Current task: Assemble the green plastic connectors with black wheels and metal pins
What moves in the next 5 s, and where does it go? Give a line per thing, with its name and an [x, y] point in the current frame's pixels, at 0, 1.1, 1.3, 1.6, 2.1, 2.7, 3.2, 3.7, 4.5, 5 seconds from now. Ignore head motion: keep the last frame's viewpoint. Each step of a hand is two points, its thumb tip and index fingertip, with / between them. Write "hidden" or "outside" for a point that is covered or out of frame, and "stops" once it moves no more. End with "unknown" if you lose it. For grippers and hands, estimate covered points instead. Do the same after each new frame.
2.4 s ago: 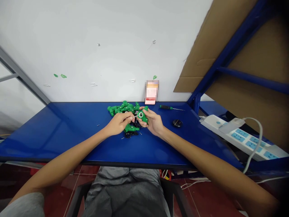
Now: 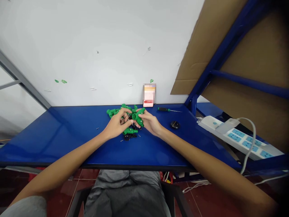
green plastic connector: [137, 117] [136, 116] [136, 115] [137, 114] [135, 115] [137, 119] [142, 110] [142, 113] [141, 115] [141, 116]
thin metal pin: hidden [122, 115] [122, 115] [121, 116] [117, 114] [119, 114] [117, 112] [130, 112] [132, 113] [132, 114]
left hand: [132, 120]/[131, 115] [133, 118]/[131, 115] [134, 119]/[131, 117] [133, 119]/[131, 118] [130, 118]/[128, 115] [131, 125]/[126, 122] [125, 116]/[123, 118] [129, 115]/[132, 119] [130, 117]/[133, 120] [131, 117]/[133, 122]
right hand: [138, 115]/[139, 112] [134, 115]/[135, 113] [134, 113]/[138, 113] [137, 112]/[142, 109] [135, 119]/[133, 114] [141, 118]/[134, 116] [146, 112]/[143, 109] [135, 116]/[135, 108] [134, 117]/[134, 113] [136, 117]/[135, 112]

